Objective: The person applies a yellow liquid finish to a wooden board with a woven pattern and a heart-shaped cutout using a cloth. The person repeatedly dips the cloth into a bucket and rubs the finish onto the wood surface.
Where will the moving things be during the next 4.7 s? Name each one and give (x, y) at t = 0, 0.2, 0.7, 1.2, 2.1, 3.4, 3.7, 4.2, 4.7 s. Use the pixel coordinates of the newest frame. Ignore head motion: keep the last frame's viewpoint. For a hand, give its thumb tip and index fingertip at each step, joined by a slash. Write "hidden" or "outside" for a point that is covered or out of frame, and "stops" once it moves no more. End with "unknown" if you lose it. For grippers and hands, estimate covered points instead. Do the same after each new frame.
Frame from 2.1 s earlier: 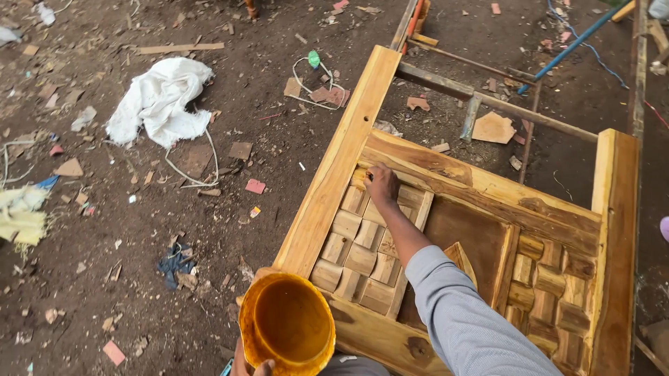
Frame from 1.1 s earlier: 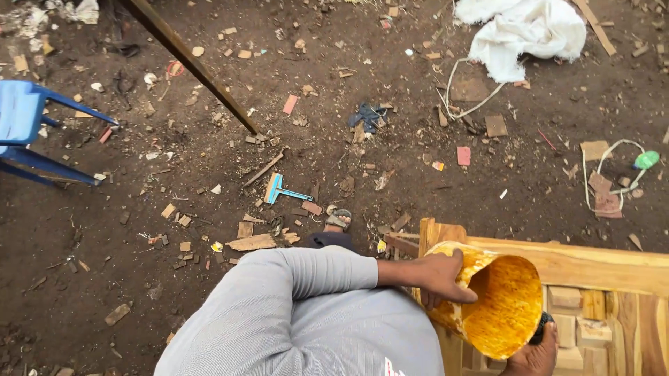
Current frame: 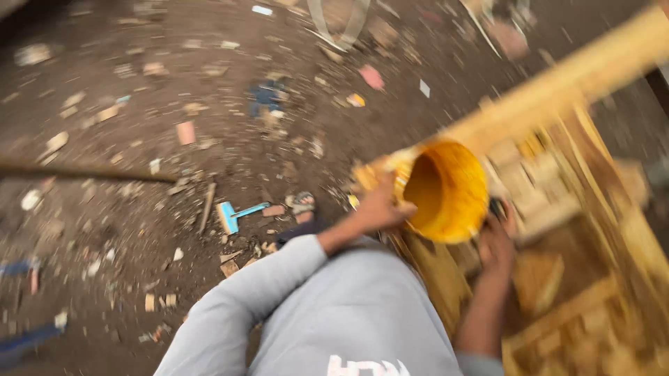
dark wadded cloth: (497, 210) (493, 207) (569, 173) (567, 149) hidden (578, 165) (566, 166) (557, 157) (557, 150)
left hand: (413, 208)/(393, 169) (400, 210)/(385, 167) (415, 206)/(404, 164) (421, 200)/(418, 156) (426, 198)/(418, 162) (414, 200)/(408, 158) (418, 198)/(406, 158) (419, 201)/(405, 160) (424, 199)/(416, 156)
right hand: (487, 210)/(505, 190) (489, 219)/(506, 198) (559, 180)/(576, 160) (562, 153)/(577, 136) (569, 151)/(569, 146) (580, 161)/(593, 162) (562, 161)/(570, 156) (544, 154)/(560, 149) (557, 155)/(578, 141)

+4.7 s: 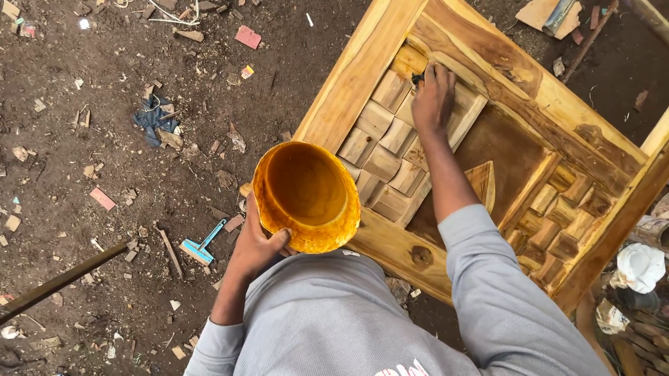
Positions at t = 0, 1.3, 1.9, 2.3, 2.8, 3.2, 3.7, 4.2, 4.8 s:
yellow-stained plastic bucket: (306, 196) (307, 197) (315, 190) (320, 179) (318, 184) stops
dark wadded cloth: (418, 78) (399, 70) (399, 68) (405, 46) (404, 42) (408, 53) (407, 62) (407, 60) (423, 93)
left hand: (285, 233)/(262, 185) (290, 233)/(261, 186) (295, 224)/(256, 183) (300, 212)/(264, 173) stops
right hand: (421, 83)/(432, 59) (409, 70)/(402, 58) (405, 68)/(399, 60) (412, 44)/(411, 27) (398, 55)/(405, 29) (408, 58)/(403, 39) (405, 61)/(405, 45) (406, 64)/(401, 49) (409, 61)/(405, 56)

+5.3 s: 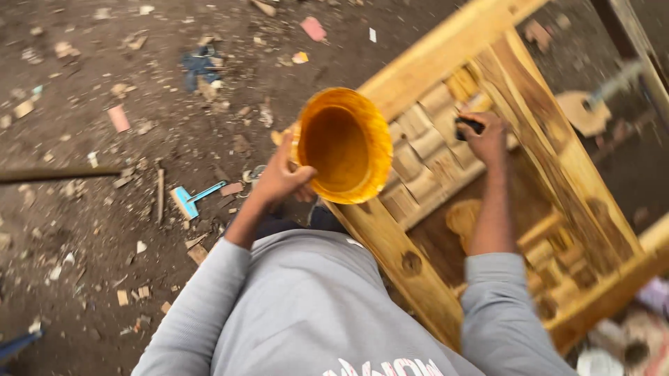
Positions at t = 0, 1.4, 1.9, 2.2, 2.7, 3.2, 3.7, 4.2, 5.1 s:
yellow-stained plastic bucket: (342, 145) (323, 148) (339, 148) (344, 146) (344, 144) (344, 142) (347, 143) (345, 141) (341, 144)
dark wadded cloth: (468, 127) (374, 178) (395, 173) (398, 164) (394, 164) (392, 159) (388, 160) (405, 148) (394, 165)
left hand: (311, 171)/(288, 129) (292, 175)/(284, 129) (309, 173)/(295, 126) (314, 171)/(297, 128) (316, 168)/(296, 125) (316, 167)/(292, 124) (318, 166)/(293, 122) (317, 166)/(292, 122) (310, 173)/(295, 122)
right hand: (460, 122)/(462, 111) (378, 181)/(393, 162) (396, 180)/(396, 157) (401, 166)/(409, 150) (393, 183)/(403, 146) (396, 175)/(393, 143) (396, 175)/(384, 146) (395, 158)/(407, 137) (390, 175)/(394, 157)

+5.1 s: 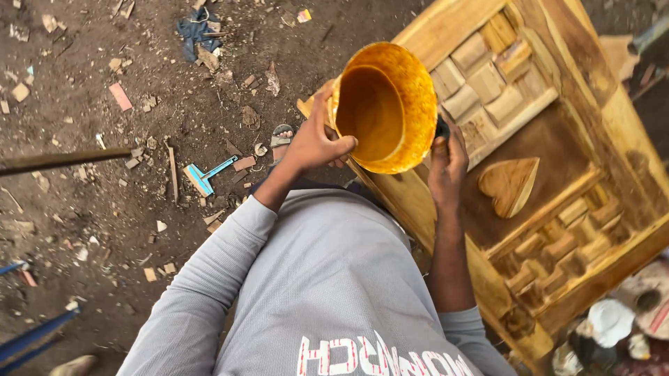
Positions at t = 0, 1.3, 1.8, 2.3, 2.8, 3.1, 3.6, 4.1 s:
dark wadded cloth: (441, 128) (443, 152) (445, 136) (367, 100) (357, 87) (369, 91) (399, 100) (426, 117)
right hand: (438, 140)/(440, 120) (439, 161)/(442, 137) (453, 154)/(453, 122) (377, 112)/(370, 94) (375, 101)/(375, 104) (362, 101)/(365, 104) (398, 111)/(396, 84) (420, 132)/(440, 106)

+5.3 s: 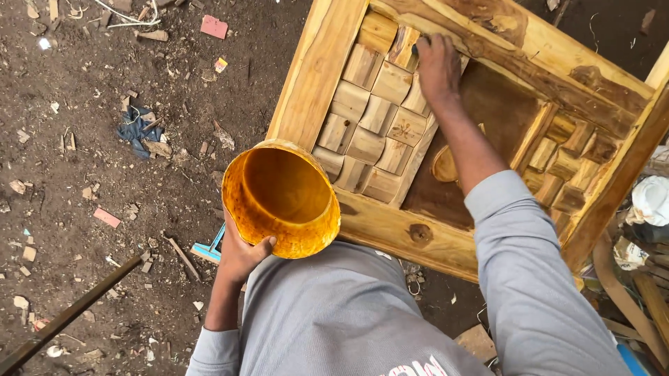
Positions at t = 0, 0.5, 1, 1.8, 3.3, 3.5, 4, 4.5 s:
dark wadded cloth: (420, 46) (431, 69) (438, 71) (402, 44) (401, 38) (384, 59) (355, 54) (352, 54)
left hand: (277, 237)/(241, 191) (275, 238)/(241, 184) (276, 240)/(243, 185) (274, 241)/(241, 187) (277, 239)/(228, 186) stops
right hand: (424, 39)/(428, 38) (438, 77)/(426, 66) (443, 80)/(427, 68) (403, 45)/(401, 41) (397, 40)/(403, 20) (387, 60)/(388, 41) (354, 57)/(355, 53) (350, 57)/(349, 45)

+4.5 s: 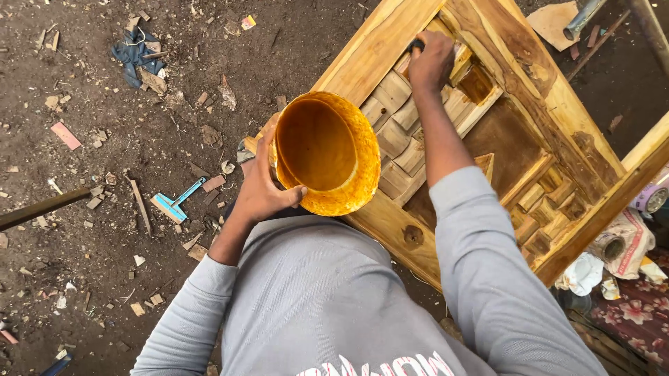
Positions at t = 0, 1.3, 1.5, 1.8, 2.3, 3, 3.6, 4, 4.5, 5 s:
dark wadded cloth: (416, 46) (420, 90) (418, 87) (421, 82) (418, 87) (430, 90) (448, 70) (452, 90) (448, 90) (446, 96)
right hand: (413, 48)/(417, 37) (411, 99)/(424, 73) (413, 98)/(415, 80) (427, 63)/(434, 55) (416, 95)/(416, 80) (431, 91)/(437, 79) (450, 75)/(452, 66) (450, 96)/(453, 84) (454, 84)/(449, 83) (448, 94)/(447, 89)

